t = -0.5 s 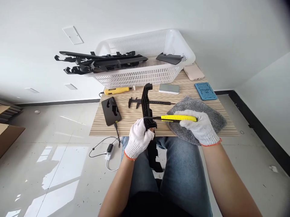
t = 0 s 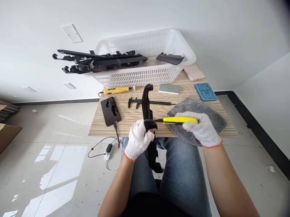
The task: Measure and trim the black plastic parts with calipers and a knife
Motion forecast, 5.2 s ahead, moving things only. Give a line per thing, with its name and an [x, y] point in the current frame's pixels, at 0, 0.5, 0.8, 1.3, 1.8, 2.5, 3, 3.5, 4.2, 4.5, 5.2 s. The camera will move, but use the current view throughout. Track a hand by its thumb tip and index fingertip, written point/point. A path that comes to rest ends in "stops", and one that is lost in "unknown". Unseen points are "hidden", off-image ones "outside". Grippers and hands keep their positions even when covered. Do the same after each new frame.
long black plastic part: [150, 129] [151, 129] [151, 130] [150, 132] [147, 135] [142, 137] [148, 134] [144, 138] [142, 139] stops
yellow and black utility knife: [175, 121] [178, 114] [182, 111] [176, 113] [161, 112] [173, 103] [171, 108] [164, 113] stops
left hand: [149, 129]/[154, 127] [149, 129]/[154, 127] [150, 129]/[154, 126] [148, 128]/[154, 124] [145, 116]/[146, 108] [134, 90]/[143, 101] [155, 110]/[150, 101] [150, 113]/[142, 100] [149, 113]/[143, 100] [149, 114]/[142, 100] [147, 116]/[139, 98]
right hand: [177, 123]/[176, 116] [179, 121]/[177, 113] [184, 117]/[181, 110] [180, 118]/[177, 112] [163, 118]/[159, 112] [168, 111]/[166, 111] [165, 112]/[161, 105] [161, 117]/[158, 109] [162, 115]/[159, 110] stops

